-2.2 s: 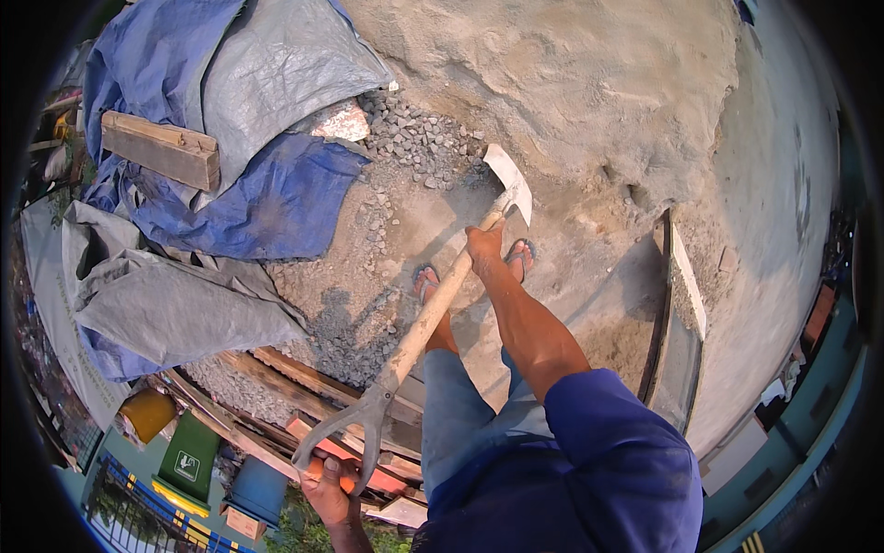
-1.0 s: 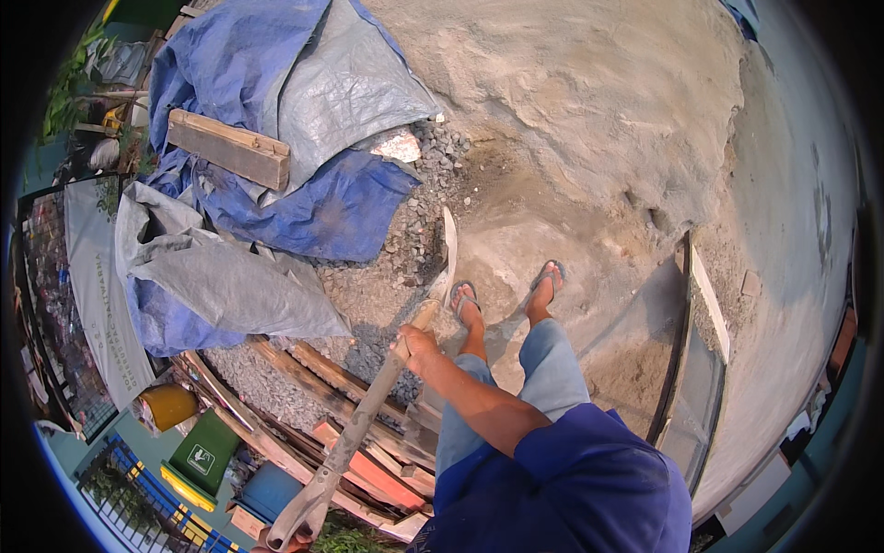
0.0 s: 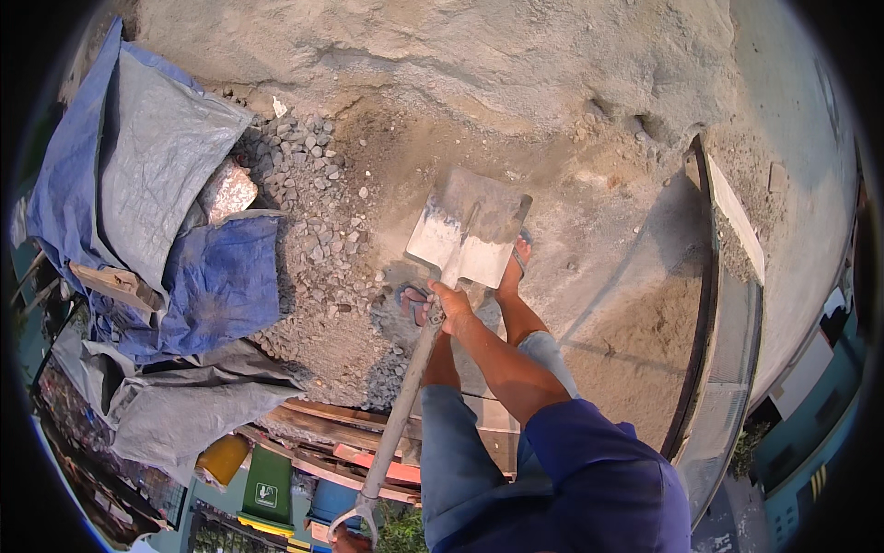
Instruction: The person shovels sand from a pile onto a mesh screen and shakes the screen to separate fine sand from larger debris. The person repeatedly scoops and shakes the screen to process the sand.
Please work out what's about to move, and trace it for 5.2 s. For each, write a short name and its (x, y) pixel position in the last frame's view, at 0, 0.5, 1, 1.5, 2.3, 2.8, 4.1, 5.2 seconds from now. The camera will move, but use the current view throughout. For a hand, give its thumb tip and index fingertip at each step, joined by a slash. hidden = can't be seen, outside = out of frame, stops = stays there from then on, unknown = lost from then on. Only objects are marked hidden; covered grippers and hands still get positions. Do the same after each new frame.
shovel with wooden shaft and D-grip: (425, 346) (441, 287) (550, 438) outside (610, 442) (476, 294) (711, 523) (463, 320)
left hand: (339, 519)/(343, 522) (327, 457)/(327, 459) (208, 465)/(210, 468) outside (193, 423)/(194, 426) (286, 512)/(291, 516) (822, 358)/(823, 343) outside/(257, 545)
right hand: (433, 277)/(438, 280) (469, 194)/(472, 200) (667, 397)/(653, 388) outside (741, 385)/(727, 380) (534, 189)/(533, 191) (708, 535)/(706, 527) (530, 220)/(523, 227)

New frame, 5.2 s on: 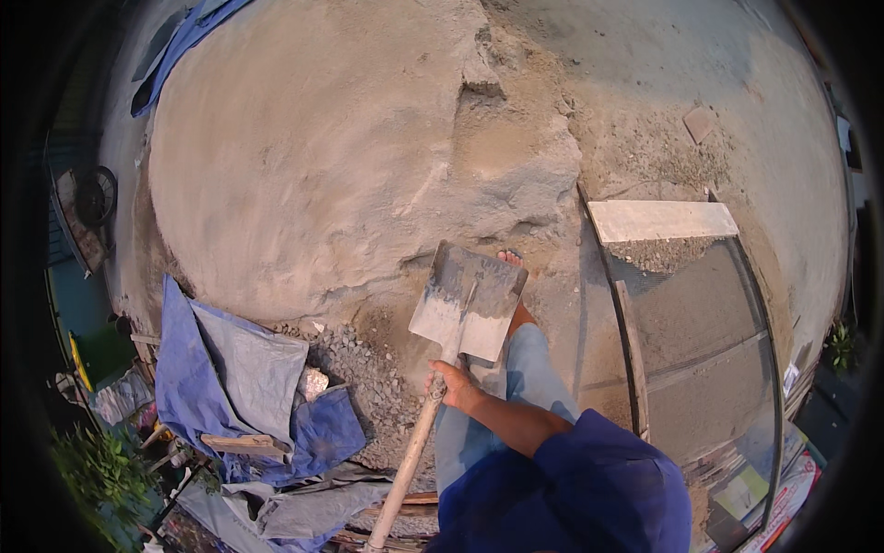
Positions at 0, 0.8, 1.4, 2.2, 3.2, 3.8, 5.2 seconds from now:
shovel with wooden shaft and D-grip: (428, 411) (491, 319) (687, 503) (488, 405) (485, 257) (471, 342) (702, 511)
left hand: outside (326, 467)/(328, 469) (508, 384)/(507, 372) (302, 472)/(303, 476) (396, 392)/(394, 398) (352, 476)/(354, 479) (476, 463)/(483, 459)
right hand: (431, 362)/(434, 363) (529, 245)/(526, 251) (724, 514)/(725, 505) (556, 347)/(551, 356) (509, 177)/(511, 185) (507, 257)/(506, 258) (750, 530)/(754, 520)

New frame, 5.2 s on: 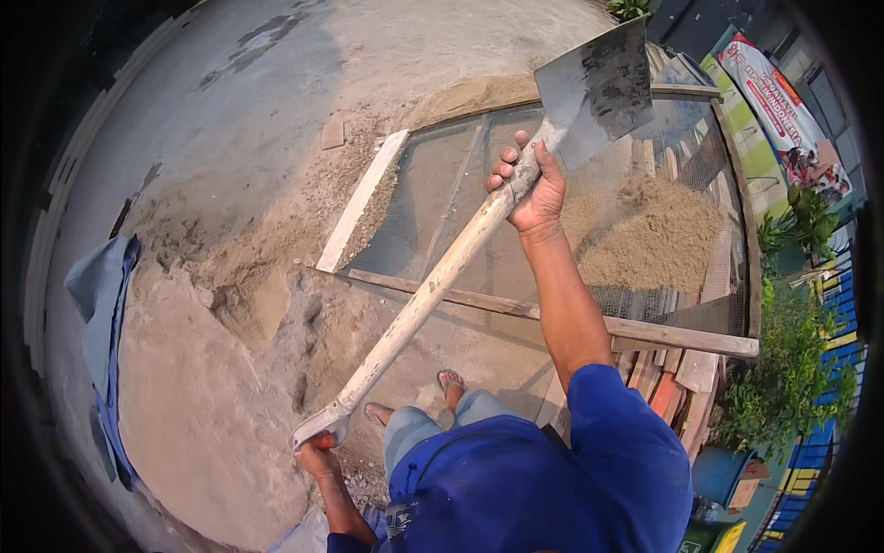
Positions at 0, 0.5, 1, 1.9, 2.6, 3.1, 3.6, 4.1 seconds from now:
shovel with wooden shaft and D-grip: (463, 249) (364, 429) (383, 462) (324, 392) (456, 224) (344, 389) (366, 456) (318, 387)
left hand: (310, 432)/(312, 428) outside outside outside/(351, 552) (270, 367)/(271, 364) (345, 533)/(343, 532) outside (378, 503)/(382, 501)
right hand: (540, 145)/(525, 143) (329, 372)/(335, 375) (349, 449)/(354, 449) (301, 335)/(306, 338) (562, 130)/(550, 132) (333, 300)/(335, 304) (332, 433)/(338, 433) (290, 356)/(295, 355)

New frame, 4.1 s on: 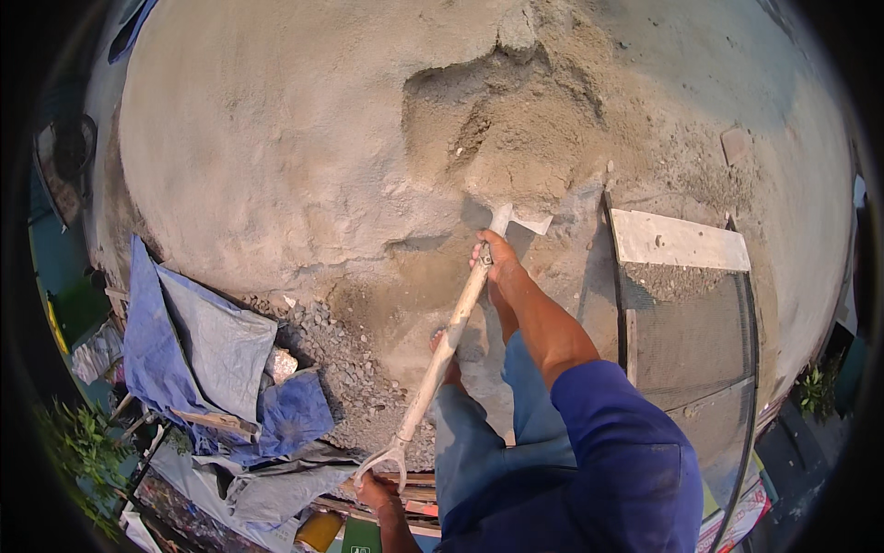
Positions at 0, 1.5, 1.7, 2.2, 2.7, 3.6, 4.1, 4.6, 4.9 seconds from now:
shovel with wooden shaft and D-grip: (459, 318) (577, 477) (472, 449) (419, 420) (417, 363) outside (681, 552) outside (564, 480)
left hand: (364, 468)/(370, 472) (337, 470)/(334, 470) (312, 506)/(313, 509) (379, 537)/(382, 538) (340, 498)/(341, 500) (547, 500)/(541, 497) unknown
right hand: (477, 233)/(480, 236) (690, 447)/(681, 448) (536, 409)/(532, 414) (404, 370)/(407, 369) (432, 289)/(435, 293) outside outside (551, 484)/(540, 457) (561, 536)/(560, 518)

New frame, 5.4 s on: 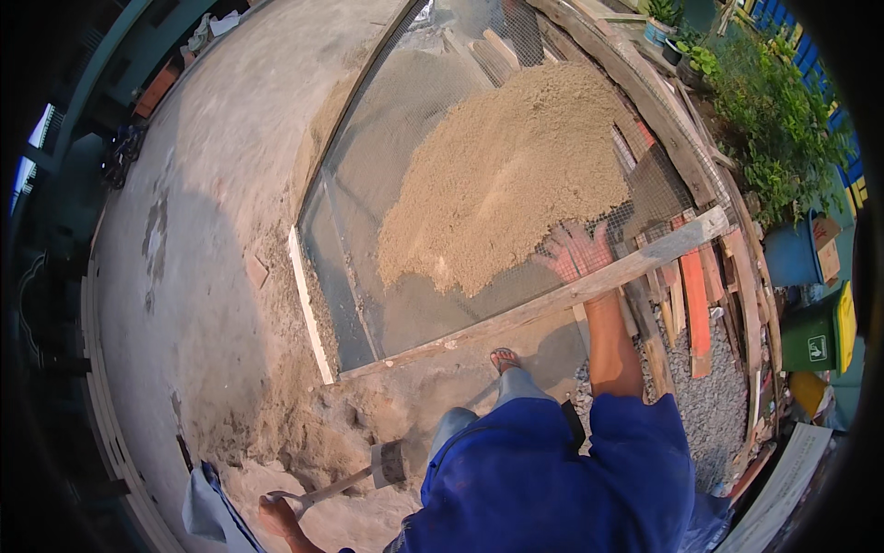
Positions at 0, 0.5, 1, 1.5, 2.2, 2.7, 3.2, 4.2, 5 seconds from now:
shovel with wooden shaft and D-grip: (345, 482) (367, 491) (374, 498) (377, 497) (373, 505) (374, 498) (368, 502) (373, 509) (384, 521)
left hand: (275, 500)/(273, 502) (297, 529)/(294, 532) (319, 547)/(319, 552) (321, 551)/outside outside outside outside outside outside
right hand: (585, 228)/(551, 217) (589, 205)/(554, 201) (540, 208)/(503, 210) (530, 205)/(497, 208) (500, 185)/(460, 188) (449, 255)/(427, 269) (415, 264)/(387, 272) (429, 292)/(410, 299) (367, 317)/(352, 327)

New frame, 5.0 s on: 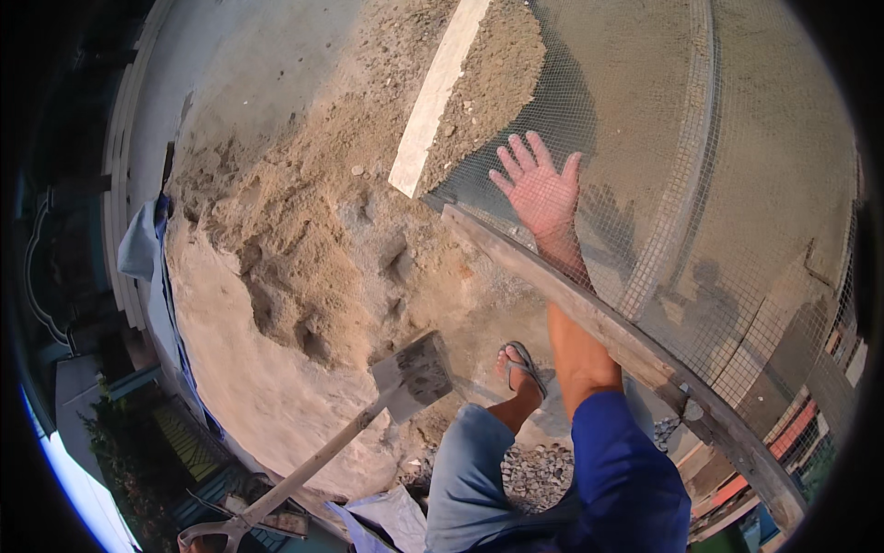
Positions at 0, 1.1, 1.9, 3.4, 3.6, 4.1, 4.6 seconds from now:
shovel with wooden shaft and D-grip: (336, 445) (321, 462) (354, 536) (379, 477) outside hidden (456, 518)
left hand: (194, 526)/(195, 525) (218, 541)/(216, 541) outside outside (330, 534)/(332, 533) outside outside
right hand: (581, 154)/(524, 139) (534, 407)/(535, 410) (364, 442)/(372, 453) (351, 425)/(363, 427) outside unknown

